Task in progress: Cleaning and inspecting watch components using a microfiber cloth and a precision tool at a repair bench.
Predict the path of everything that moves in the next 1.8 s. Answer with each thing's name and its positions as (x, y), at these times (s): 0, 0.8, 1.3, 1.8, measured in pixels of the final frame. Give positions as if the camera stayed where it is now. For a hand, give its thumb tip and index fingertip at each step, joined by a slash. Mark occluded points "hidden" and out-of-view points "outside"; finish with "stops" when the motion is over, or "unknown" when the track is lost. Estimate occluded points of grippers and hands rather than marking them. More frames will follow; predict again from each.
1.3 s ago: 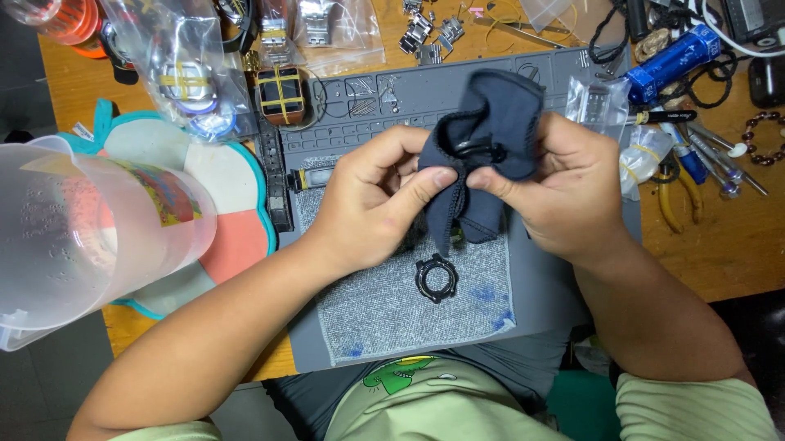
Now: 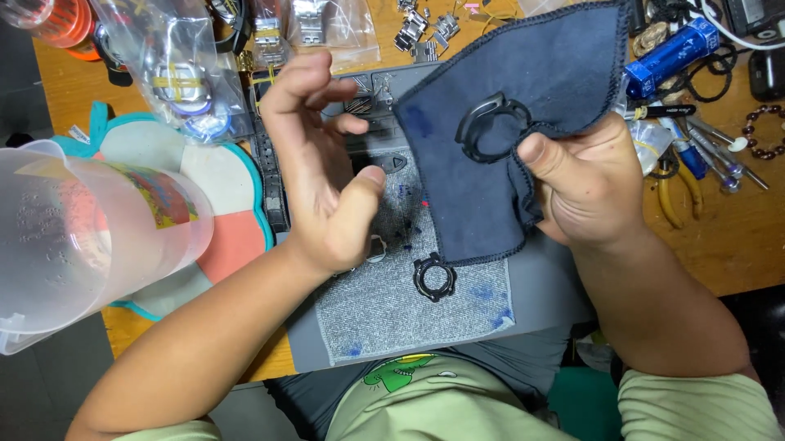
dark blue microfiber cloth: (505, 123) (493, 151) (582, 76) hidden
black round watch case: (494, 129) (461, 172) (463, 203) (432, 280)
left hand: (372, 170)/(324, 79) (465, 205)/(460, 136) (470, 236)/(455, 179) (450, 310)/(410, 273)
right hand: (524, 139)/(524, 79) (500, 178)/(484, 131) (662, 28)/(652, 50) (498, 136)/(554, 87)

